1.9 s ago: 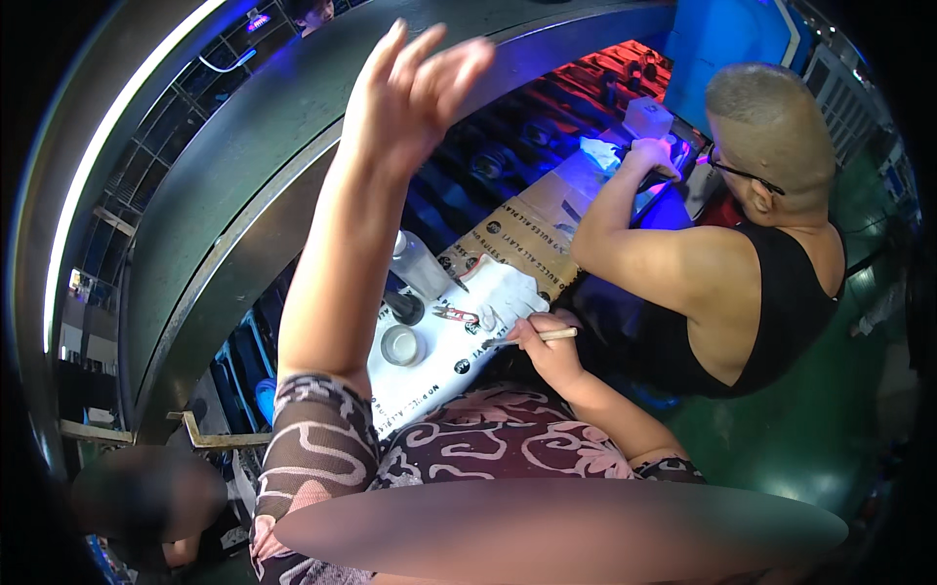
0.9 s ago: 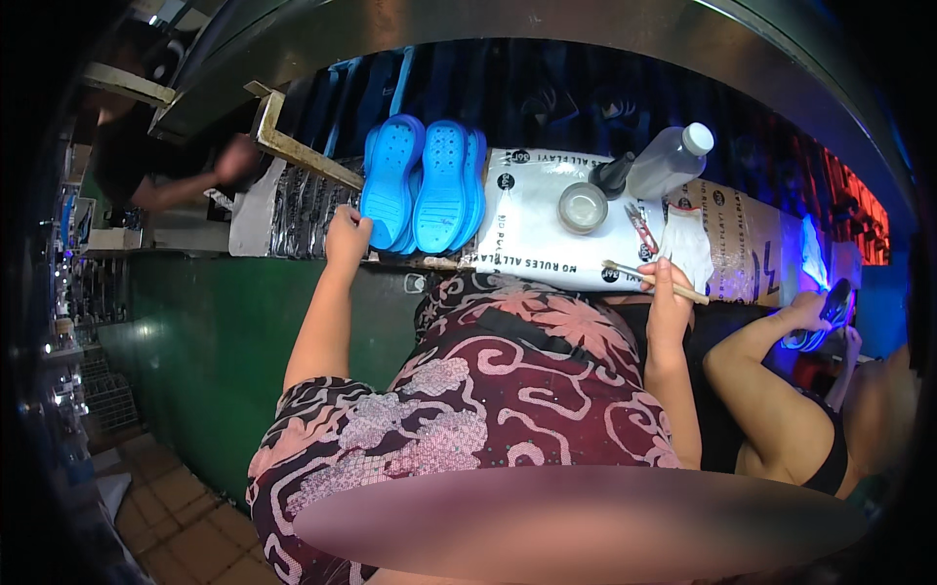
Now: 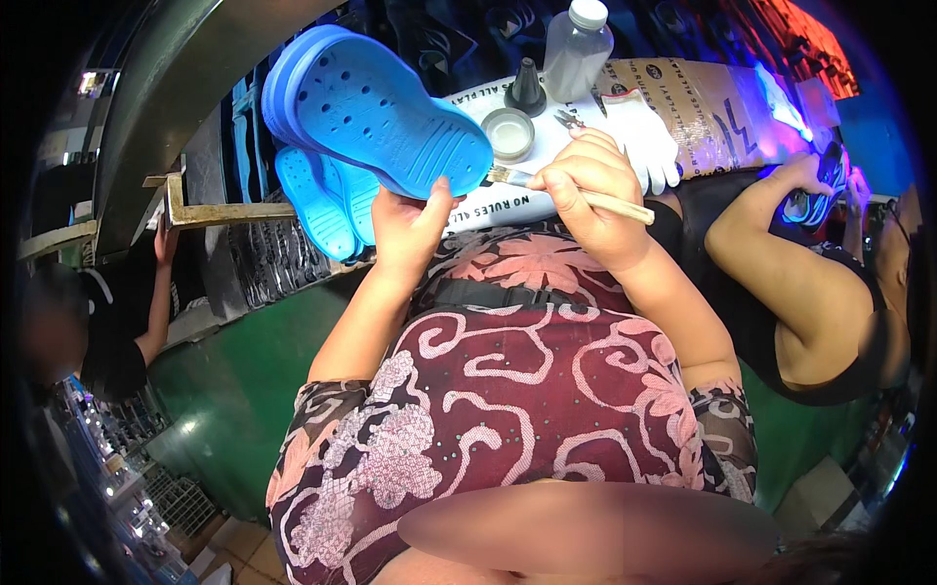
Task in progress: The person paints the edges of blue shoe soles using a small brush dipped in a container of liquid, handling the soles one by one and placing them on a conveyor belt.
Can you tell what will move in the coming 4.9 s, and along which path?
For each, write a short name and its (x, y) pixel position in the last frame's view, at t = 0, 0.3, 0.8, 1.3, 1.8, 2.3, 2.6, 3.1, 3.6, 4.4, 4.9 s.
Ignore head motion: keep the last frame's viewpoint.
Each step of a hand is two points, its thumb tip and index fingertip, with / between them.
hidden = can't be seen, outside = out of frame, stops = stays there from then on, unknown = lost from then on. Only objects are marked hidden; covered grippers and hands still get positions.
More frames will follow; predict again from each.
small wooden-handled brush: (571, 193) (568, 200) (574, 201) (578, 201) (583, 188) (639, 193) (661, 203) (649, 209) (634, 199) (617, 168) (557, 129)
blue shoe sole: (378, 117) (397, 114) (409, 118) (394, 117) (402, 116) (374, 83) (616, 77) hidden hidden hidden hidden
blue shoe sole: (359, 200) (359, 200) (359, 200) (359, 200) (359, 200) (359, 200) (359, 200) (359, 200) (359, 200) (364, 174) (382, 156)
left hand: (445, 181)/(438, 164) (458, 185)/(454, 170) (460, 186)/(456, 172) (461, 181)/(455, 162) (466, 177)/(458, 156) (428, 164)/(406, 124) (607, 129)/(617, 81) unknown
right hand: (549, 175)/(552, 185) (542, 185)/(556, 189) (549, 183)/(553, 191) (552, 182)/(555, 190) (557, 169)/(560, 177) (612, 166)/(604, 178) (633, 178)/(624, 189) (638, 185)/(627, 197) (623, 178)/(612, 189) (608, 144)/(591, 156) (536, 124)/(540, 126)

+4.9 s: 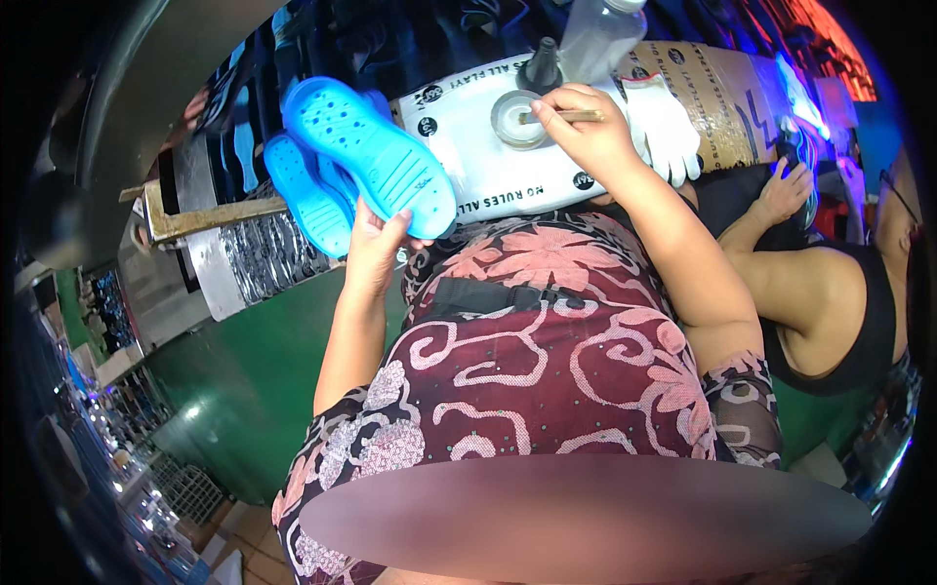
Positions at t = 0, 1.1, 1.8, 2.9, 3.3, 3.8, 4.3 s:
small wooden-handled brush: (564, 116) (574, 171) (558, 179) (578, 183) (609, 177) (655, 184) (656, 182)
blue shoe sole: (370, 155) (357, 108) (384, 121) (435, 140) (329, 83) hidden hidden
left hand: (407, 209)/(394, 180) (442, 165)/(406, 133) (452, 176)/(418, 136) (466, 174)/(454, 136) (440, 149)/(395, 107) unknown
right hand: (540, 109)/(544, 112) (557, 148)/(547, 159) (529, 163)/(533, 172) (538, 161)/(541, 177) (581, 150)/(578, 170) (642, 156)/(633, 172) (652, 160)/(634, 172)

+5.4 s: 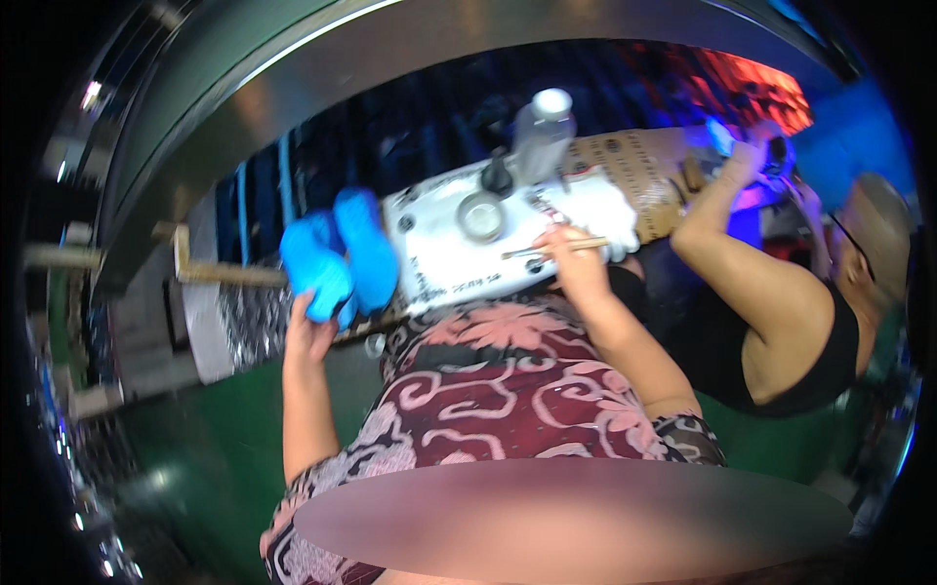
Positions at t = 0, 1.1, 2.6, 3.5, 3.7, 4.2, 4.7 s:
small wooden-handled brush: (556, 247) (541, 266) (548, 273) (615, 256) (613, 260) (591, 258) (595, 247)
blue shoe sole: (318, 269) (425, 203) (477, 218) (711, 69) (766, 5) hidden hidden
left hand: (310, 291)/(322, 277) (446, 259)/(428, 225) (468, 272)/(455, 241) (687, 57)/(676, 54) outside (361, 239)/(355, 220) (362, 278)/(352, 274)
right hand: (546, 233)/(535, 248) (520, 251)/(523, 262) (515, 258)/(521, 264) (612, 237)/(599, 249) (613, 241)/(596, 254) (590, 240)/(573, 251) (592, 226)/(576, 241)

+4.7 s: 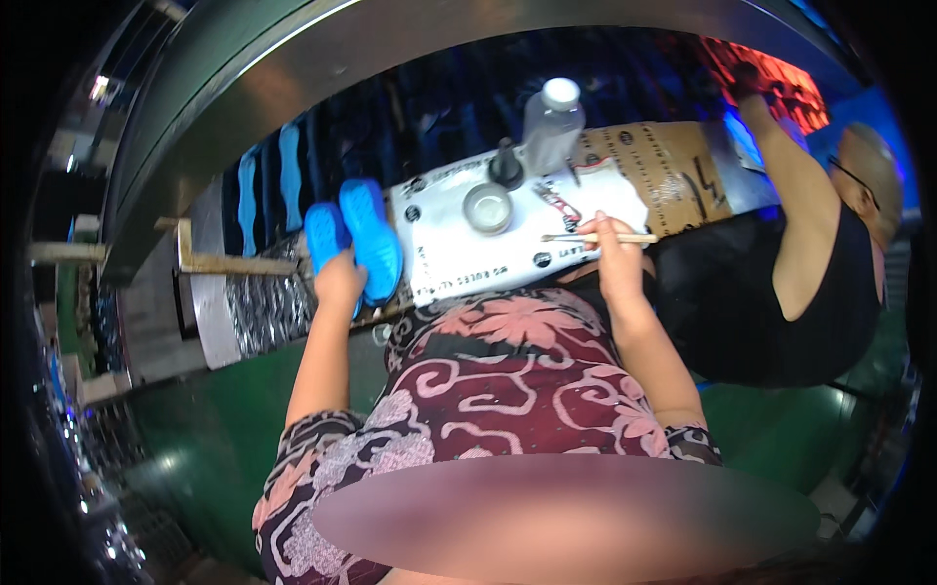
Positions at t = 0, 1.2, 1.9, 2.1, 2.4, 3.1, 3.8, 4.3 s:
small wooden-handled brush: (600, 237) (554, 204) (539, 246) (529, 248) (531, 255) (545, 254) (599, 237) (626, 249)
blue shoe sole: (372, 238) (364, 196) (395, 174) (401, 175) (395, 182) (423, 228) (372, 131) hidden
left hand: (360, 266)/(351, 262) (411, 247)/(397, 225) (445, 244)/(424, 214) (450, 247)/(429, 215) (448, 251)/(429, 221) (464, 250)/(453, 207) (409, 228)/(382, 166) unknown
right hand: (598, 214)/(580, 230) (548, 182)/(534, 198) (516, 229)/(519, 240) (507, 231)/(512, 242) (511, 240)/(511, 247) (511, 241)/(519, 250) (593, 214)/(576, 232) (625, 225)/(605, 239)

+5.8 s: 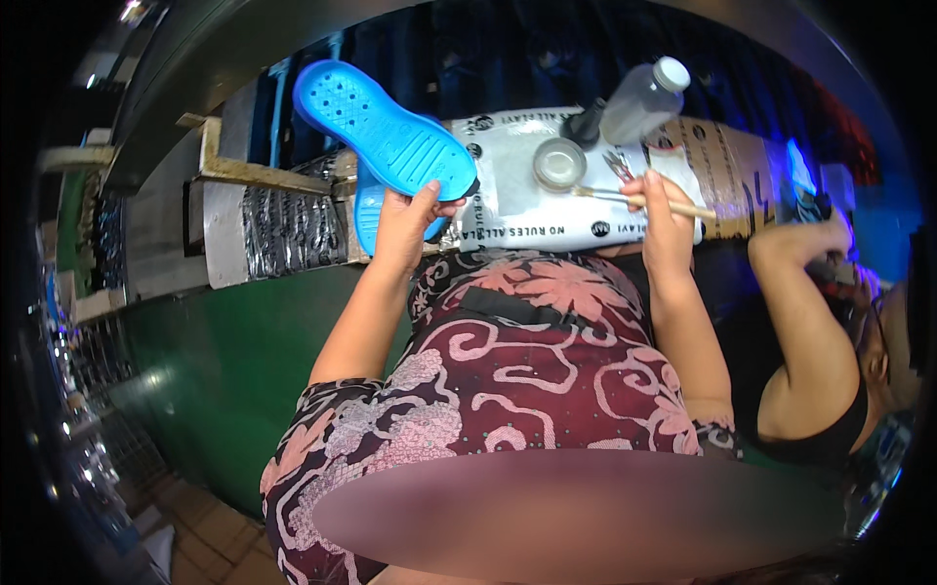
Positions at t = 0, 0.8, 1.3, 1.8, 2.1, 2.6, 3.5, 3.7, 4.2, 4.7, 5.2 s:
small wooden-handled brush: (644, 202) (624, 228) (608, 239) (616, 242) (613, 235) (677, 240) (671, 242) (657, 230) (654, 195) (585, 167) (601, 170)
blue shoe sole: (385, 132) (494, 116) (487, 119) (482, 124) (477, 118) (491, 57) hidden hidden hidden hidden hidden
blue shoe sole: hidden (434, 192) (434, 192) (434, 192) (434, 192) (434, 192) (434, 192) (434, 192) (434, 192) (435, 166) (442, 141)
left hand: (434, 179)/(434, 164) (515, 203)/(510, 182) (518, 203)/(518, 186) (524, 196)/(524, 179) (525, 198)/(522, 178) (511, 178)/(491, 101) (450, 133)/(443, 112) (391, 190)/(382, 165) (395, 211)/(380, 188) (409, 213)/(400, 210) (440, 205)/(436, 184)
right hand: (648, 175)/(626, 190) (606, 204)/(600, 217) (589, 218)/(593, 226) (594, 220)/(596, 230) (600, 211)/(599, 225) (680, 213)/(655, 225) (673, 219)/(649, 229) (659, 208)/(637, 218) (648, 171)/(631, 182) (570, 156)/(578, 161) (587, 152)/(588, 162)

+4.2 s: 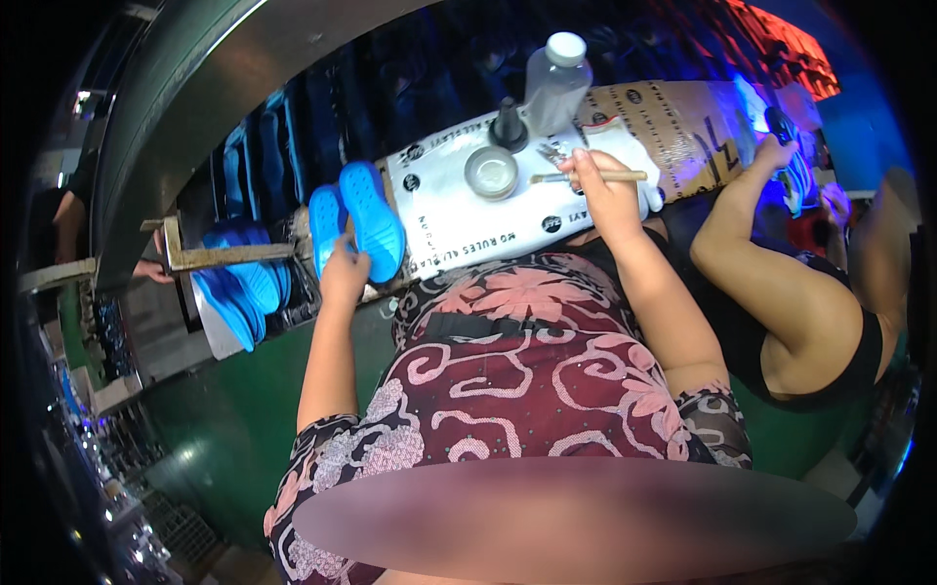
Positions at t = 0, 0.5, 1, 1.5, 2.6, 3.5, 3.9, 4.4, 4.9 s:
small wooden-handled brush: (589, 177) (517, 168) (530, 168) (562, 195) (553, 225) (548, 235) (567, 252) (610, 202) (621, 207)
blue shoe sole: (373, 221) (370, 211) (350, 200) (366, 160) (392, 168) (423, 176) (477, 191) (415, 118) hidden
left hand: (359, 255)/(341, 236) (371, 254)/(364, 253) (389, 244)/(383, 224) (428, 211)/(403, 185) (450, 217)/(420, 182) (461, 216)/(442, 192) (486, 227)/(460, 186) (392, 221)/(364, 154) unknown
right hand: (575, 155)/(563, 170) (499, 162)/(509, 164) (511, 155)/(517, 163) (549, 172)/(533, 191) (521, 211)/(532, 219) (514, 220)/(529, 228) (512, 227)/(530, 230) (599, 176)/(585, 194) (612, 181)/(596, 198)

